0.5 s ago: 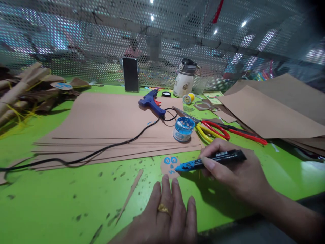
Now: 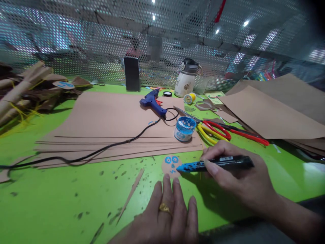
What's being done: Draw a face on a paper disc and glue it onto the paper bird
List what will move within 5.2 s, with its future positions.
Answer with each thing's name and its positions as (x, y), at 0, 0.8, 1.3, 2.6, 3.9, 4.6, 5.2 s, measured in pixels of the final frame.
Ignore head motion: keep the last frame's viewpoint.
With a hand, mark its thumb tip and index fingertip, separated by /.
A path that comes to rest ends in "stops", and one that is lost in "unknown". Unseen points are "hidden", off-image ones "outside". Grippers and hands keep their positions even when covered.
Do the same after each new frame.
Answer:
black marker with blue paint-covered tip: (214, 164) (216, 165) (216, 170) (202, 114) (217, 133) (207, 153) (204, 154)
left hand: (183, 221)/(193, 203) (183, 221)/(193, 202) (181, 219)/(192, 202) (185, 234)/(196, 200) (181, 235)/(195, 202) (183, 219)/(193, 201) (183, 221)/(192, 202)
right hand: (208, 162)/(208, 169) (208, 162)/(209, 168) (206, 169)/(208, 175) (194, 114)/(196, 117) (215, 120)/(218, 125) (201, 149)/(201, 153) (199, 153)/(201, 155)

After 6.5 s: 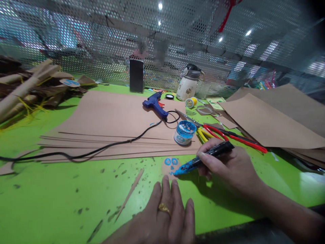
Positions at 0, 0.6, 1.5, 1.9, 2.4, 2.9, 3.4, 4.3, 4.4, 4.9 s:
black marker with blue paint-covered tip: (204, 159) (202, 157) (200, 154) (201, 153) (206, 149) (201, 157) (207, 162) (209, 166) (210, 164) (207, 165)
right hand: (196, 155)/(199, 159) (196, 153)/(200, 159) (195, 149)/(204, 164) (196, 147)/(203, 162) (205, 140)/(208, 154) (197, 150)/(198, 154) (202, 161)/(200, 160) (205, 166)/(204, 168) (206, 164)/(205, 165) (202, 166)/(201, 166)

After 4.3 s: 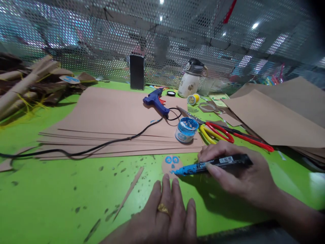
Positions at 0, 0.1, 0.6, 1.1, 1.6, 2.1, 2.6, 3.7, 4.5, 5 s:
black marker with blue paint-covered tip: (212, 165) (213, 164) (210, 165) (211, 163) (208, 163) (211, 159) (207, 160) (210, 159) (214, 157) (207, 163)
right hand: (207, 166)/(207, 167) (208, 163)/(208, 164) (205, 165)/(204, 165) (205, 163)/(205, 163) (203, 164)/(203, 165) (206, 159)/(207, 161) (203, 159)/(204, 162) (206, 157)/(206, 160) (207, 154)/(208, 157) (200, 162)/(200, 164)

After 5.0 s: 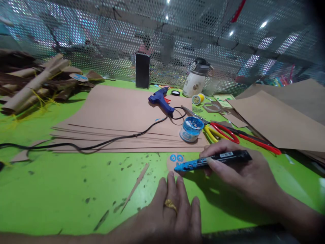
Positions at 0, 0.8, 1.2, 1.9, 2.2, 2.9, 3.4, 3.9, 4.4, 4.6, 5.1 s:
black marker with blue paint-covered tip: (212, 161) (214, 164) (212, 163) (212, 163) (214, 161) (211, 162) (214, 161) (213, 162) (215, 161) (223, 154) (226, 150)
left hand: (184, 219)/(195, 201) (186, 219)/(196, 202) (185, 220)/(195, 202) (185, 219)/(195, 202) (186, 219)/(195, 202) (186, 223)/(195, 201) (188, 225)/(196, 202) (187, 222)/(195, 202) (184, 222)/(195, 202) stops
right hand: (206, 160)/(205, 162) (208, 164)/(208, 164) (207, 163)/(206, 163) (206, 164)/(206, 164) (208, 163)/(208, 163) (206, 163)/(206, 163) (209, 162)/(208, 160) (209, 162)/(208, 162) (210, 161)/(210, 163) (216, 151)/(217, 155) (222, 142)/(222, 147)

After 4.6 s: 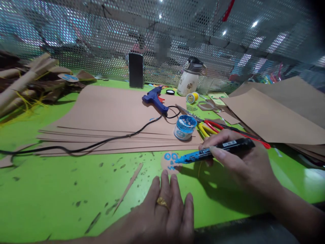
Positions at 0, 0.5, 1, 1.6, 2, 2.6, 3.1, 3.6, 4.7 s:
black marker with blue paint-covered tip: (214, 151) (216, 147) (211, 150) (214, 145) (228, 133) (226, 120) (204, 107) (225, 107) (241, 108)
left hand: (178, 220)/(190, 200) (177, 218)/(190, 197) (178, 225)/(193, 198) (177, 224)/(193, 199) (180, 234)/(193, 198) (176, 227)/(191, 197) (179, 225)/(188, 196) (175, 236)/(192, 199) (174, 234)/(191, 198)
right hand: (207, 148)/(208, 152) (212, 139)/(213, 144) (209, 139)/(210, 145) (211, 128)/(212, 137) (227, 119)/(227, 126) (234, 108)/(230, 116) (203, 100)/(207, 104) (231, 91)/(227, 105) (258, 87)/(252, 99)

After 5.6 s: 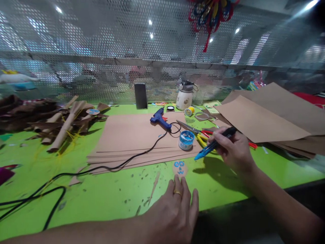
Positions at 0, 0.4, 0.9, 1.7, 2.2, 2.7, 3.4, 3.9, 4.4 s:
black marker with blue paint-covered tip: (214, 144) (208, 148) (202, 152) (200, 154) (199, 153) (198, 154) (204, 146) (211, 139) (211, 128)
right hand: (214, 134)/(215, 138) (207, 140)/(207, 142) (200, 144)/(202, 147) (197, 149)/(200, 151) (195, 149)/(199, 150) (195, 150)/(198, 152) (204, 139)/(206, 142) (213, 132)/(215, 134) (214, 120)/(214, 124)

